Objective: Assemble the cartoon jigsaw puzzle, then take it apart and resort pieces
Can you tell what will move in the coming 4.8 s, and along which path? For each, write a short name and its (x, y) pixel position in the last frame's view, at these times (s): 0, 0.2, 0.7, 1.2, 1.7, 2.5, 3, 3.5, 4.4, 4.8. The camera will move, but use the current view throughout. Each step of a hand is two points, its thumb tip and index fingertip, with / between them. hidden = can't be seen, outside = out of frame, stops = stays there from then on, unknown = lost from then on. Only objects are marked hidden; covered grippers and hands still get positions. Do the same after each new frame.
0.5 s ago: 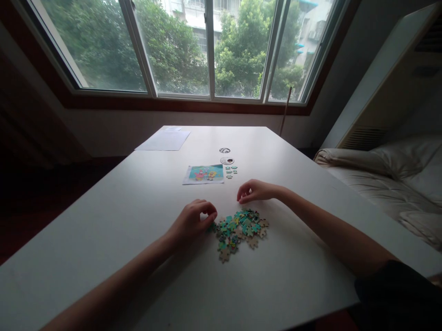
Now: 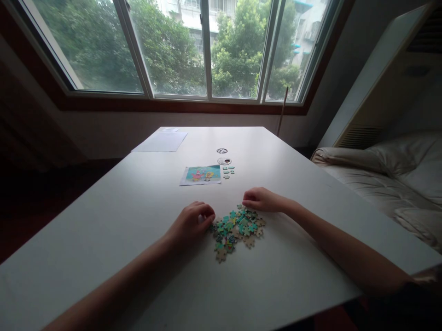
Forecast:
small green jigsaw piece: (240, 207) (240, 207) (243, 207) (236, 208) (224, 211) (242, 186) (243, 184) (244, 183) (232, 177) (232, 177)
left hand: (213, 216)/(214, 220) (213, 217)/(214, 221) (213, 217)/(214, 221) (218, 220)/(220, 224) (223, 218)/(221, 224) (217, 216)/(218, 221) stops
right hand: (244, 205)/(245, 207) (247, 209)/(237, 206) (248, 214)/(244, 209) (239, 211)/(238, 208) (228, 219)/(226, 211) (245, 191)/(244, 185) (247, 191)/(247, 183) (247, 191)/(247, 183) (233, 179)/(233, 174) (233, 177)/(232, 176)

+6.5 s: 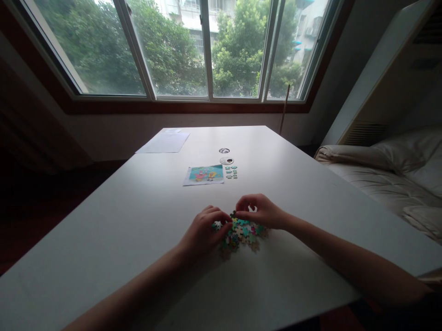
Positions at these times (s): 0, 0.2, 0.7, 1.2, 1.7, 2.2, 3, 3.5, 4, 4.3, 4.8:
small green jigsaw piece: (233, 214) (231, 215) (230, 215) (242, 192) (243, 191) (240, 175) stops
teal two-tab jigsaw piece: hidden hidden hidden (211, 226) (211, 226) (211, 226) (211, 226) (211, 226) (209, 226) (212, 226) (226, 222)
left hand: (230, 223)/(231, 226) (230, 218)/(229, 223) (229, 216)/(227, 221) (214, 214)/(215, 216) (213, 230)/(213, 225) (210, 231)/(212, 227) (210, 231)/(213, 225) (208, 227)/(212, 228) (202, 228)/(210, 225) (204, 227)/(207, 227) (223, 222)/(220, 223)
right hand: (236, 216)/(238, 215) (234, 219)/(236, 217) (236, 221)/(233, 212) (246, 199)/(247, 192) (246, 197)/(246, 190) (242, 177)/(243, 175) (241, 176)/(242, 174) (246, 179)/(244, 176) (244, 204)/(240, 202) (239, 214)/(235, 215) (232, 226)/(232, 222)

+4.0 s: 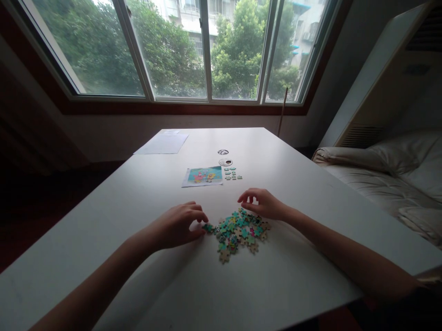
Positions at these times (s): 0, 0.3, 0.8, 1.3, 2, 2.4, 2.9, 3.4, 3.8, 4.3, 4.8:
teal two-tab jigsaw piece: (208, 228) (211, 228) (225, 223) (227, 222) (235, 202) (243, 191) (236, 189) (231, 190) stops
left hand: (201, 230)/(209, 227) (204, 229)/(206, 229) (222, 224)/(219, 225) (226, 222)/(224, 224) (215, 210)/(215, 212) (205, 213)/(205, 216) (205, 219)/(207, 222) (203, 218)/(205, 221) (204, 219)/(207, 222) (207, 225)/(209, 223) (210, 225)/(213, 226)
right hand: (243, 205)/(239, 204) (238, 216)/(234, 216) (232, 228)/(231, 224) (233, 227)/(232, 223) (244, 205)/(242, 205) (252, 193)/(250, 192) (243, 190)/(244, 190) (236, 189)/(235, 188) (232, 191)/(231, 189) (235, 190)/(233, 189) (246, 207)/(243, 207)

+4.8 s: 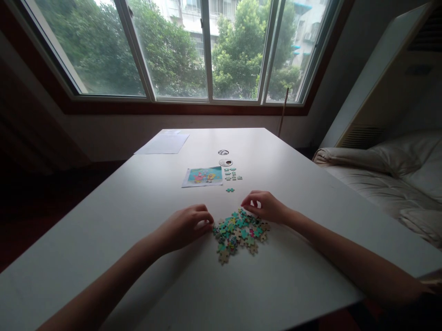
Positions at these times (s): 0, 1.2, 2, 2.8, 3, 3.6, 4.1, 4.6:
teal jigsaw piece: hidden (228, 223) (247, 191) (247, 192) (243, 189) (237, 168) stops
left hand: (210, 225)/(213, 227) (227, 224)/(227, 205) (209, 222)/(212, 224) (212, 226)/(215, 228) (211, 228)/(215, 229) (207, 227)/(210, 228) stops
right hand: (246, 208)/(243, 208) (232, 228)/(227, 220) (250, 198)/(250, 191) (249, 199)/(248, 191) (248, 193)/(246, 187) (239, 169)/(240, 167) stops

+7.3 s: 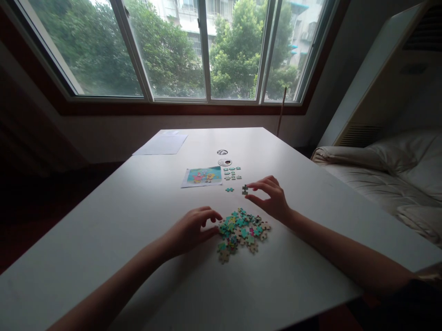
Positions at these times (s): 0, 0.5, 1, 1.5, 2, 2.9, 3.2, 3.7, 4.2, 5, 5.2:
dark green jigsaw piece: (245, 189) (244, 189) (246, 175) stops
small green jigsaw piece: hidden hidden hidden hidden (221, 229) (222, 211) (225, 211) (227, 212) (244, 191) (242, 176) (242, 170)
left hand: (217, 229)/(221, 223) (220, 235)/(225, 227) (214, 236)/(221, 227) (216, 236)/(222, 228) (218, 236)/(224, 227) (221, 216)/(221, 211) (225, 214)/(224, 211) (228, 215)/(225, 212) (214, 223)/(216, 224) (217, 234)/(221, 231) (216, 234)/(220, 231)
right hand: (247, 197)/(247, 188) (247, 196)/(246, 187) (246, 178)/(246, 176) (244, 178)/(244, 176) (244, 178)/(244, 176) (244, 202)/(239, 200) (230, 217)/(229, 209) (231, 219)/(230, 210) (248, 197)/(247, 190) (243, 180)/(244, 176) (240, 172)/(242, 171)

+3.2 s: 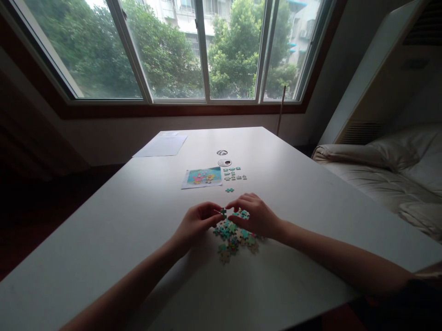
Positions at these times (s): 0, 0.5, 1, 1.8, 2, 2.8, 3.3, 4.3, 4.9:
small green jigsaw piece: (224, 212) (226, 213) (242, 192) (241, 176) (241, 171) (234, 172) stops
left hand: (224, 215)/(223, 213) (227, 217)/(224, 214) (213, 225)/(215, 226) (216, 236)/(220, 233) (215, 236)/(219, 233) (212, 235)/(217, 232) (213, 238)/(218, 232) (215, 238)/(216, 237) (226, 230)/(221, 225)
right hand: (229, 219)/(228, 211) (230, 221)/(229, 212) (247, 198)/(246, 191) (242, 180)/(243, 177) (239, 173)/(241, 171) (235, 173)/(236, 172) (237, 179)/(236, 179) (231, 234)/(228, 233) (232, 229)/(232, 224)

